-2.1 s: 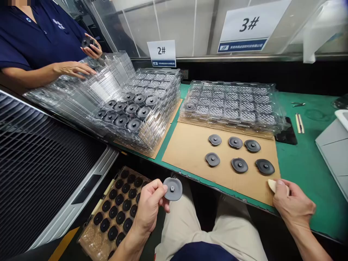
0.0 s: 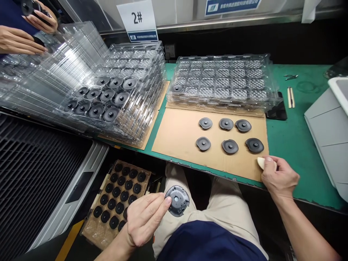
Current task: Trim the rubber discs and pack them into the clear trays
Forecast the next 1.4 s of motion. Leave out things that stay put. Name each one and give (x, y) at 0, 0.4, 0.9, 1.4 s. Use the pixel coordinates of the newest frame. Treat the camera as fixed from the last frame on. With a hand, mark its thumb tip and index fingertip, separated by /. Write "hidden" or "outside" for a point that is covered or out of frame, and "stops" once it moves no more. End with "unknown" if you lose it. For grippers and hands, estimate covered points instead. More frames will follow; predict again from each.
black rubber disc: (177, 201) (170, 149) (173, 134) (172, 133)
left hand: (161, 208)/(170, 202) (164, 149)/(167, 152) (168, 132)/(170, 134) (167, 131)/(170, 131)

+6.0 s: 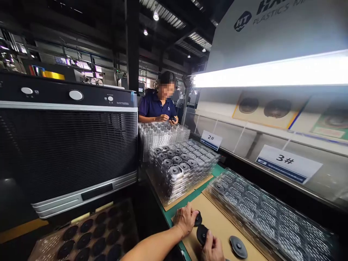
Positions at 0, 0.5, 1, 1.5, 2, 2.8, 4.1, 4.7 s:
black rubber disc: (197, 218) (191, 208) (191, 211) (193, 209) (196, 209) (195, 209) (193, 209) (196, 214)
black rubber disc: (202, 234) (198, 232) (193, 230) (208, 230) (210, 228) (209, 228) (208, 227) (202, 219)
left hand: (195, 210)/(193, 211) (190, 208)/(191, 201) (187, 206)/(193, 202) (192, 205)/(194, 200) (195, 204)/(194, 198) (194, 204)/(195, 200) (190, 203)/(194, 201) (199, 212)/(201, 210)
right hand: (205, 228)/(205, 239) (179, 191)/(179, 199) (200, 216)/(199, 229) (218, 229)/(210, 229) (222, 229)/(213, 224) (219, 229)/(212, 224) (212, 229)/(213, 225) (203, 218)/(201, 215)

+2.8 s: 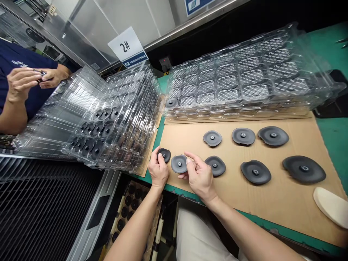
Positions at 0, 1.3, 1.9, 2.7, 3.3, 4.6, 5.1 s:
black rubber disc: (164, 155) (161, 159) (163, 163) (162, 162) hidden hidden hidden
black rubber disc: (179, 164) (180, 161) (171, 161) hidden hidden hidden hidden
handful of black rubber discs: hidden hidden hidden (40, 129) (130, 152) hidden hidden
left hand: (159, 154)/(159, 147) (154, 159)/(159, 150) (164, 160)/(166, 153) (160, 161)/(161, 152) unknown
right hand: (185, 158)/(182, 153) (181, 164)/(185, 151) (170, 161)/(169, 157) (3, 134)/(34, 102) (118, 144)/(134, 129) unknown

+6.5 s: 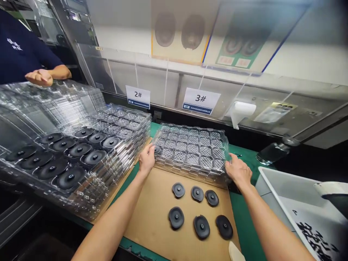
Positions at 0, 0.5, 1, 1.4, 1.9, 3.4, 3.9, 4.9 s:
clear plastic tray: (190, 146) (185, 141) (247, 161) (252, 170) (235, 165) stops
black rubber disc: (158, 151) (154, 146) (202, 168) (210, 177) (202, 174) hidden hidden hidden
right hand: (228, 162)/(230, 155) (231, 153)/(235, 151) (316, 190)/(313, 177) (263, 175)/(259, 171) (205, 174)/(205, 175) (151, 174)/(150, 174) (148, 179)/(148, 179) (145, 176)/(147, 175)

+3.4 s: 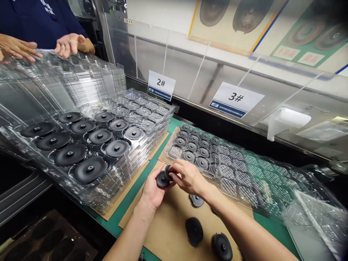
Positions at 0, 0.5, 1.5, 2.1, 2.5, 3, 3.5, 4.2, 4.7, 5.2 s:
stack of black rubber discs: (163, 179) (165, 178) (161, 172) (162, 172) (159, 171) (159, 171) (160, 172) (162, 171) (163, 172) (151, 174)
black rubber disc: (189, 157) (189, 157) (189, 157) (189, 157) (189, 157) (189, 157) (189, 157) (188, 156) (174, 162) hidden
left hand: (163, 166)/(165, 165) (164, 167)/(166, 165) (159, 160)/(163, 158) (157, 160)/(160, 158) (156, 160)/(158, 159) (155, 160)/(157, 159) (154, 160)/(157, 159) (155, 161)/(158, 159) (157, 160)/(160, 159) (137, 156)/(152, 155)
right hand: (171, 174)/(171, 175) (167, 179)/(167, 179) (164, 175)/(165, 174) (181, 133)/(184, 133) (164, 162)/(165, 164) (184, 127)/(185, 129) (183, 128)/(183, 130) (187, 152)/(188, 152) (176, 161)/(177, 161) (158, 163)/(158, 163)

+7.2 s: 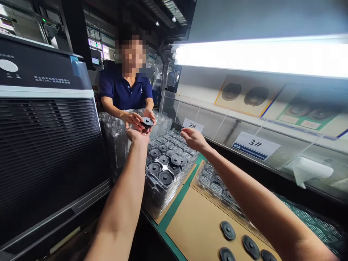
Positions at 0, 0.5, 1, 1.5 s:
left hand: (128, 127)/(138, 122) (160, 152)/(157, 148) (165, 153)/(165, 149) (161, 155)/(160, 151)
right hand: (180, 133)/(179, 133) (173, 167)/(174, 158) (172, 160)/(174, 154) (170, 158)/(169, 149)

